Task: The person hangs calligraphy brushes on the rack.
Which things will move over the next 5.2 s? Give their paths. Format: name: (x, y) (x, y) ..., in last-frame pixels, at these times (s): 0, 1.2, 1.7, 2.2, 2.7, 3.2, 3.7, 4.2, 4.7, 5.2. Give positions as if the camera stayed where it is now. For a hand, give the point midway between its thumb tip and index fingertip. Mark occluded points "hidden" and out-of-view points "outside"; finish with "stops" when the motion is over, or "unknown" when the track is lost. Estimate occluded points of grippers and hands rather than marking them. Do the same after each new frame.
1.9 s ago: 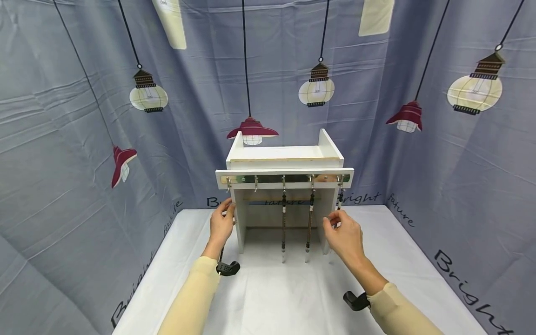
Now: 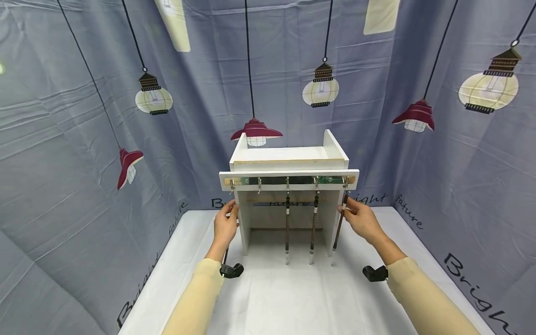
left hand: (243, 203) (243, 202) (236, 209) (233, 224) (234, 237) (232, 247) (233, 252) (232, 254) (232, 256) (229, 250)

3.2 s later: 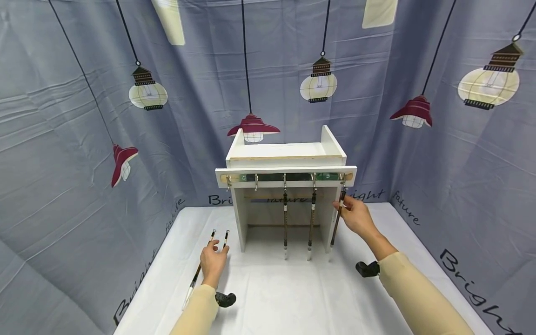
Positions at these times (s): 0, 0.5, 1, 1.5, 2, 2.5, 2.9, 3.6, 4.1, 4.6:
dark-handled calligraphy brush: (221, 261) (221, 261) (221, 261) (222, 258) (219, 255) (216, 245) (215, 237) (216, 230) (232, 228) (244, 227)
left hand: (230, 244) (230, 249) (230, 251) (229, 253) (226, 247) (224, 238) (224, 228) (224, 223) (241, 224) (253, 224)

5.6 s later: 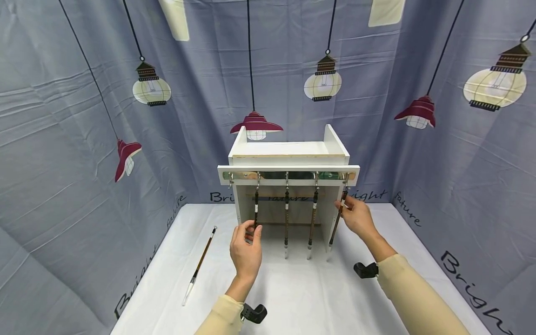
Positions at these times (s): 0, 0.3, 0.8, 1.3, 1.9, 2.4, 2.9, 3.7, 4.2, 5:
left hand: (265, 225) (265, 225) (267, 225) (269, 221) (268, 223) (243, 229) (224, 228) (213, 236) (213, 240) (213, 246)

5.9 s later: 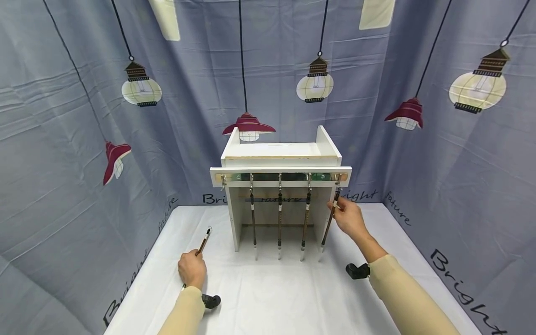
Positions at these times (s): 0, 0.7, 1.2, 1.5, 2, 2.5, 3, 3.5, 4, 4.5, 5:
brown-handled calligraphy brush: (193, 265) (193, 257) (196, 249) (198, 244) (200, 238) (203, 235) (206, 235) (213, 236) (217, 235) (220, 234) (222, 231)
left hand: (205, 254) (204, 247) (205, 240) (205, 238) (208, 234) (211, 230) (214, 231) (220, 231) (226, 230) stops

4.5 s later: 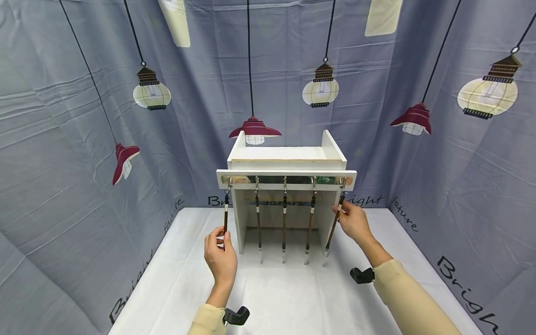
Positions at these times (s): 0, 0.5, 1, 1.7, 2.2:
brown-handled calligraphy brush: (225, 234) (227, 232) (231, 228) (233, 226) (233, 225)
left hand: (233, 230) (234, 231) (238, 226) stops

